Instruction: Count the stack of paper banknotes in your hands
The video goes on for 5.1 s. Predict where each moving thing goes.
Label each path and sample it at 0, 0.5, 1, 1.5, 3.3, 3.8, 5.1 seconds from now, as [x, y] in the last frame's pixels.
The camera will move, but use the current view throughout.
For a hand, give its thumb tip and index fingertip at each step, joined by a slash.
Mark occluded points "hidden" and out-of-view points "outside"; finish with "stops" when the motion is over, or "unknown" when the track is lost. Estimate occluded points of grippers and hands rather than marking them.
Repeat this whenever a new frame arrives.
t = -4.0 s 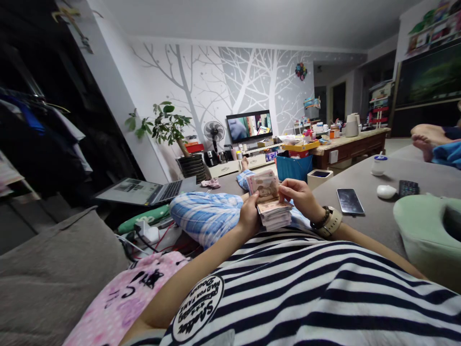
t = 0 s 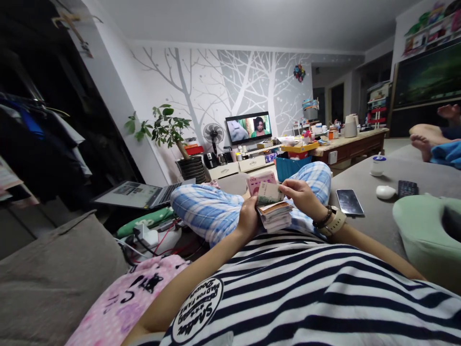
right hand: [273, 186]/[284, 196] [273, 186]/[280, 195] [273, 186]/[280, 197] [273, 185]/[281, 196] [274, 187]/[282, 197] [275, 187]/[281, 195] outside

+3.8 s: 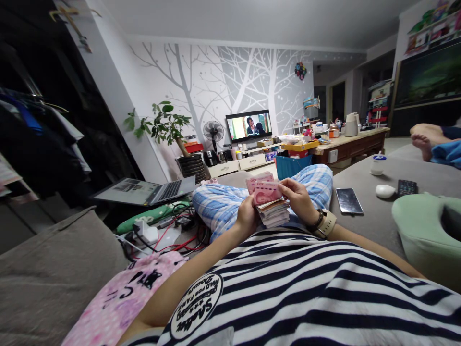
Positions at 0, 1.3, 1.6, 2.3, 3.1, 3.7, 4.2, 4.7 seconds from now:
right hand: [273, 184]/[280, 193] outside outside [320, 200]/[316, 202] [274, 183]/[283, 191] [276, 182]/[285, 191] stops

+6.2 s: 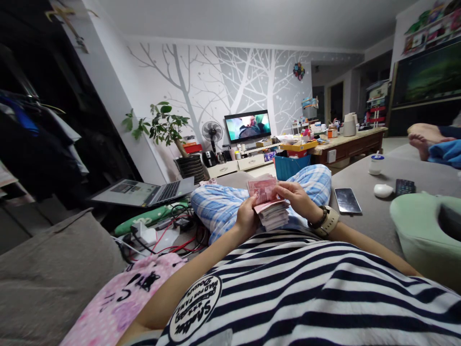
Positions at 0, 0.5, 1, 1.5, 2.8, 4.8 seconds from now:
right hand: [271, 185]/[275, 201] [269, 181]/[281, 190] [272, 181]/[284, 195] [272, 183]/[283, 195] [267, 192]/[275, 199] [271, 185]/[278, 196]

